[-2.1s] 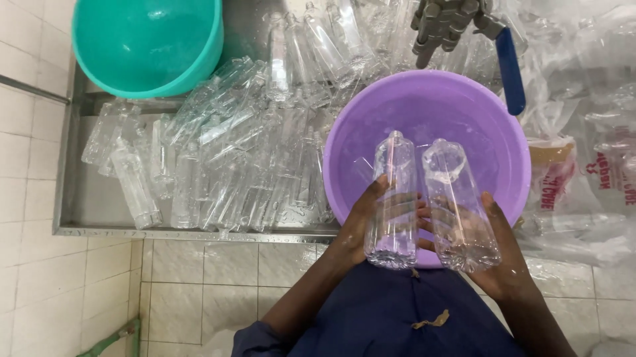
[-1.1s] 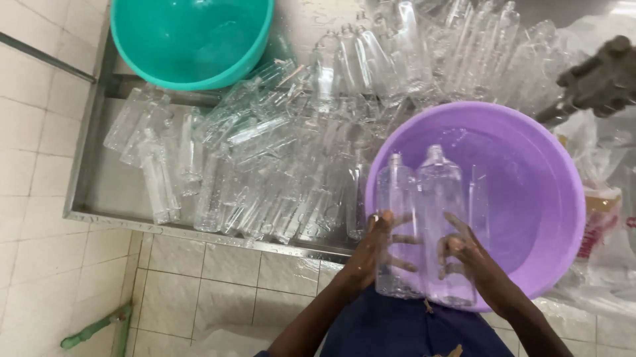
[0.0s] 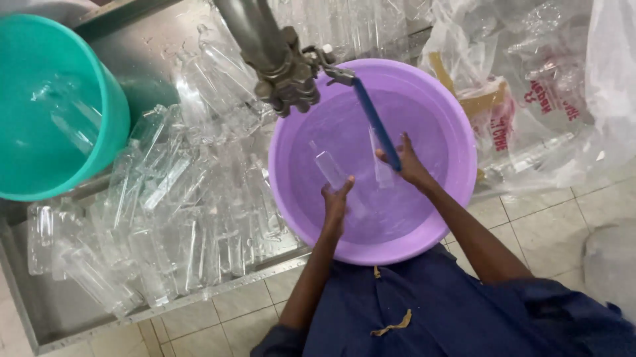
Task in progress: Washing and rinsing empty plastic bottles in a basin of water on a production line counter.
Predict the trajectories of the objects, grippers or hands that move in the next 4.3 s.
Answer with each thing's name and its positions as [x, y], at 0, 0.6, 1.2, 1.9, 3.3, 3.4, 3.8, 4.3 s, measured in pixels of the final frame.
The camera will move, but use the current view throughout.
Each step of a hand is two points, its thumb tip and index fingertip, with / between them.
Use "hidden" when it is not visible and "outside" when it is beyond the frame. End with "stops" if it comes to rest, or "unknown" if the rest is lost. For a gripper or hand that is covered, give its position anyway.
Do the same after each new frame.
clear plastic bottle: [336, 180] [360, 194] [382, 240] [377, 214] [371, 239] [366, 236] [341, 228] [262, 213]
clear plastic bottle: [383, 159] [393, 175] [425, 235] [418, 210] [418, 228] [414, 231] [376, 245] [295, 200]
left hand: [354, 179]/[327, 183] [362, 183]/[369, 178] [378, 219]/[392, 209] [382, 227]/[387, 227] [353, 227]/[362, 210] [347, 219]/[391, 226] [315, 214]/[369, 218] [237, 217]/[275, 216]
right hand: [380, 153]/[402, 131] [395, 175]/[379, 177] [424, 215]/[400, 208] [420, 240]/[403, 229] [428, 211]/[404, 218] [424, 219]/[393, 217] [388, 230]/[353, 236] [292, 203]/[292, 182]

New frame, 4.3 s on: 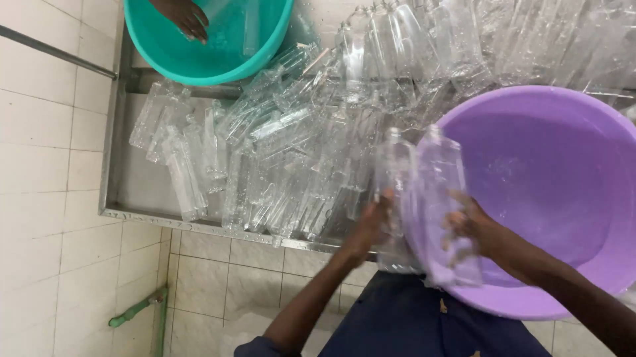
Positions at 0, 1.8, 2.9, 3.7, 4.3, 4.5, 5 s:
clear plastic bottle: hidden hidden hidden outside outside [599, 223] [543, 202]
clear plastic bottle: hidden hidden hidden hidden outside outside [592, 190]
left hand: [381, 196]/[399, 210] outside [549, 241]/[507, 198] outside outside [624, 254]/[556, 216] [559, 227]/[494, 207]
right hand: [459, 213]/[441, 188] outside outside outside outside outside [609, 179]/[586, 196]

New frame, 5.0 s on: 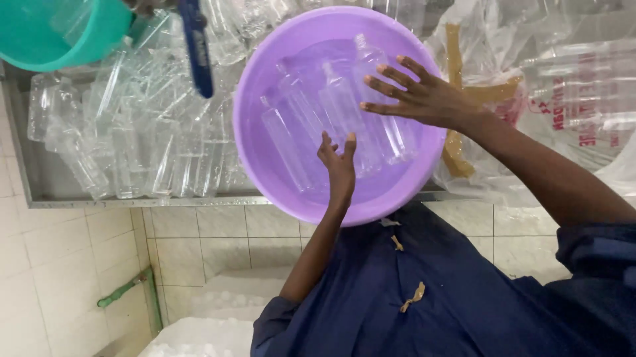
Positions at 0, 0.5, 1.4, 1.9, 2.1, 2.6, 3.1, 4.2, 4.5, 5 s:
clear plastic bottle: [288, 147] [283, 133] [294, 143] [292, 136] stops
clear plastic bottle: [306, 109] [301, 104] [320, 116] [319, 111] [320, 110] [317, 105] [316, 107] [319, 113] stops
clear plastic bottle: [348, 119] [327, 107] [348, 110] [341, 101] [341, 100] [341, 98] [340, 99] [344, 104] stops
clear plastic bottle: [384, 99] [357, 86] [378, 97] [371, 88] stops
left hand: [347, 138]/[322, 132] [312, 111]/[266, 111] [338, 122]/[304, 107] [335, 116]/[301, 100] [334, 116]/[300, 100] [336, 117]/[300, 100] [332, 115]/[298, 99] stops
right hand: [409, 87]/[363, 105] [320, 124]/[343, 75] [338, 122]/[356, 88] [340, 116]/[355, 84] [340, 118]/[356, 84] [343, 119]/[356, 93] [340, 118]/[358, 85] [341, 119]/[361, 93] stops

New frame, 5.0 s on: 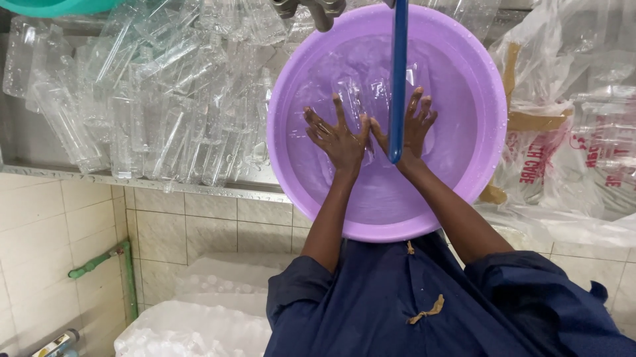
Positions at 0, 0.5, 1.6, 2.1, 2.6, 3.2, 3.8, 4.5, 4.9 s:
clear plastic bottle: [323, 134] [322, 130] [340, 171] stops
clear plastic bottle: [382, 109] [381, 103] [373, 144] [425, 240] [416, 225] [400, 229] [347, 218] [288, 197] outside
clear plastic bottle: [415, 95] [414, 92] [430, 152] [456, 217] [444, 199] [469, 235] [396, 232] [330, 199] outside
left hand: [368, 116]/[335, 97] [367, 117]/[335, 98] [362, 124]/[359, 121] [445, 226]/[396, 208] [436, 220]/[392, 208] [378, 203]/[409, 202] [327, 182]/[365, 195] [267, 175]/[318, 170] outside
right hand: [372, 123]/[395, 98] [371, 120]/[400, 90] [469, 200]/[455, 157] [498, 239]/[472, 196] [489, 238]/[462, 209] [501, 209]/[438, 212] [429, 230]/[399, 208] [346, 191]/[365, 169] [320, 150]/[351, 119]

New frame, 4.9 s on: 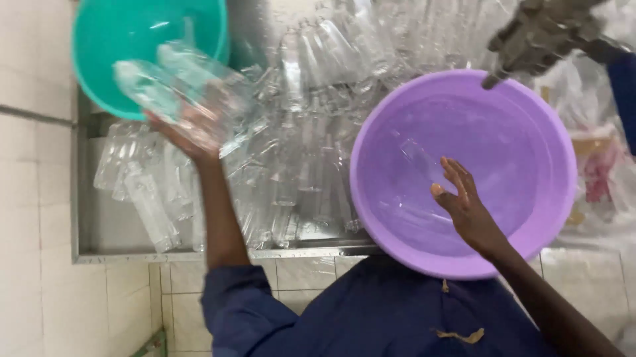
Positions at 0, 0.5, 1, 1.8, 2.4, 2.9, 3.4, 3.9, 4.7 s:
clear plastic bottle: [419, 218] [419, 218] [430, 207] [467, 229] [445, 227] [424, 213] [421, 221] [418, 221] [385, 207]
clear plastic bottle: [422, 164] [418, 164] [457, 175] [505, 229] [487, 221] [460, 214] [475, 233] [464, 231] [422, 224]
clear plastic bottle: [164, 101] [167, 53] [167, 53] hidden hidden hidden hidden hidden hidden
clear plastic bottle: [204, 84] [184, 64] [184, 64] hidden hidden hidden hidden hidden hidden
left hand: [154, 113]/[171, 83] [403, 227]/[421, 226] [438, 186]/[430, 196] [473, 208]/[475, 206] [443, 197]/[460, 203] [420, 177]/[440, 192] [403, 200]/[440, 203] [397, 196]/[452, 196] [397, 184]/[461, 191]
right hand: [432, 189]/[443, 160] [422, 189]/[439, 145] [458, 180]/[460, 175] [524, 227]/[499, 218] [494, 206]/[475, 210] [470, 190]/[447, 202] [504, 224]/[470, 224] [470, 232]/[485, 213] outside

